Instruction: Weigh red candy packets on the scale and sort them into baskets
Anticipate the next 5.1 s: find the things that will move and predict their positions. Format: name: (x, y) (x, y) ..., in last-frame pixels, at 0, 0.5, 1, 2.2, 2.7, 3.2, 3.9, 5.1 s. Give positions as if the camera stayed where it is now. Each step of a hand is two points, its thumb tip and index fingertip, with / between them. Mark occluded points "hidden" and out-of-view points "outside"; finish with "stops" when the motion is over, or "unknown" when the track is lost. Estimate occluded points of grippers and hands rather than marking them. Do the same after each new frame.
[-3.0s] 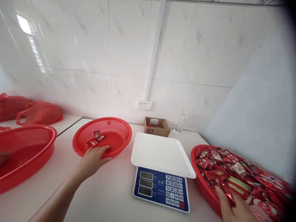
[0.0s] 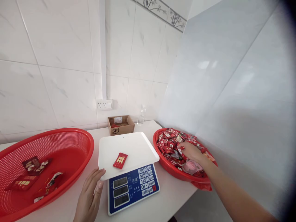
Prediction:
red candy packet with white picture: hidden hidden (184, 140) (134, 146) stops
small red and pink candy packet: hidden hidden hidden hidden hidden hidden (174, 152) (128, 157)
white and green candy packet: hidden hidden hidden hidden hidden (177, 146) hidden (176, 153)
left hand: (101, 183)/(104, 172) (101, 183)/(104, 172) (102, 182)/(104, 172) (105, 186)/(108, 175) (109, 187)/(111, 176) (107, 185)/(110, 175) (107, 185)/(109, 175) (105, 184)/(108, 176)
right hand: (182, 150)/(177, 149) (179, 151)/(176, 152) (183, 139)/(180, 136) (156, 137)/(153, 132) (171, 156)/(173, 155) (177, 145)/(175, 143) (176, 157)/(170, 150) (129, 154)/(129, 145)

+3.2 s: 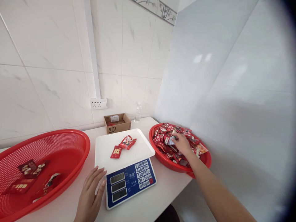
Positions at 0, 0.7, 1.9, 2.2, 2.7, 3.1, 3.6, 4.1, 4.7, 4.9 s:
small red and pink candy packet: hidden (170, 146) (124, 154) (124, 154) (123, 155) (155, 137) hidden hidden hidden hidden
white and green candy packet: (172, 140) hidden (171, 148) stops
right hand: (172, 139)/(171, 137) (171, 150)/(166, 145) (125, 151)/(125, 142) (126, 150)/(124, 143) (121, 161)/(120, 152) (152, 141)/(151, 136) (168, 136)/(169, 137) (177, 136)/(176, 137) (165, 142)/(165, 140) (169, 140)/(168, 141)

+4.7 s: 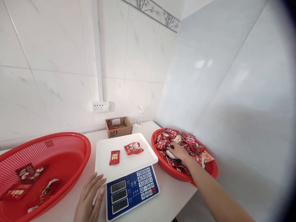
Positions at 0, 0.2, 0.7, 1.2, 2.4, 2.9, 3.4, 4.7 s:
red candy packet with white picture: (134, 149) (134, 149) (134, 149) (134, 149) (130, 151) (128, 148) (126, 146) (126, 146)
cream candy packet: hidden hidden hidden (180, 139) (122, 167) (122, 167) (117, 165) (121, 166)
right hand: (168, 148)/(168, 146) (171, 145)/(171, 147) (175, 142)/(178, 139) (178, 141)/(179, 138) (132, 151)/(132, 154) (120, 159)/(123, 148) (110, 164)/(111, 157) (175, 154)/(177, 149)

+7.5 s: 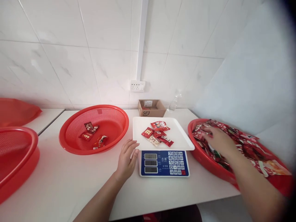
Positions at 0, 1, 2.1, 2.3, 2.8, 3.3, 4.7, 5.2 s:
red candy packet with white picture: (160, 126) (160, 126) (162, 131) (161, 131) (161, 131) (163, 131) hidden hidden
long red candy packet with white label: (166, 141) (166, 141) (166, 141) (166, 141) (166, 141) (166, 141) (166, 131) (119, 114)
red perforated plastic basket: (94, 129) (94, 129) (94, 129) (81, 121) (93, 135) stops
left hand: (137, 151)/(139, 146) (138, 151)/(141, 146) (161, 136)/(157, 124) (125, 122)/(119, 113) (138, 140)/(134, 128) (160, 142)/(158, 126) (166, 134)/(162, 128) (122, 120)/(117, 112)
right hand: (203, 133)/(202, 130) (208, 142)/(209, 137) (207, 141)/(207, 137) stops

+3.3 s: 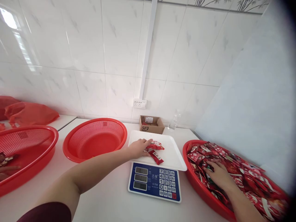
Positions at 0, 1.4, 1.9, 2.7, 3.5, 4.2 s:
red candy packet with white picture: (156, 146) hidden hidden (101, 141) stops
long red candy packet with white label: (156, 157) (160, 147) (119, 125) (110, 150) stops
small red candy packet with round logo: (149, 150) hidden hidden (102, 152) stops
left hand: (152, 156)/(152, 141) (159, 149)/(157, 143) (120, 130)/(117, 123) (136, 153)/(137, 144) (141, 151)/(144, 144) (139, 151)/(143, 143)

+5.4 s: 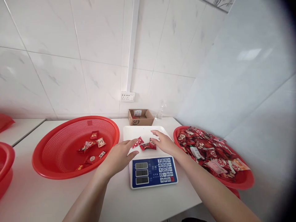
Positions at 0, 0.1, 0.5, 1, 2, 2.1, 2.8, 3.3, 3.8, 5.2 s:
white and green candy packet: (196, 152) (196, 152) (196, 152) (196, 152) (196, 156) (195, 155) hidden hidden (155, 135) (142, 135)
left hand: (137, 150)/(138, 140) (137, 150)/(138, 140) (136, 150)/(138, 140) (137, 152)/(139, 141) (138, 154)/(140, 143) (138, 155)/(140, 143) (137, 157)/(139, 144) stops
right hand: (151, 139)/(149, 131) (151, 142)/(148, 135) (174, 137)/(172, 131) (197, 145)/(196, 145) (191, 143)/(194, 143) (189, 145)/(193, 143) (185, 138)/(185, 138) (201, 152)/(194, 147) (157, 137)/(153, 135) (147, 126)/(147, 125)

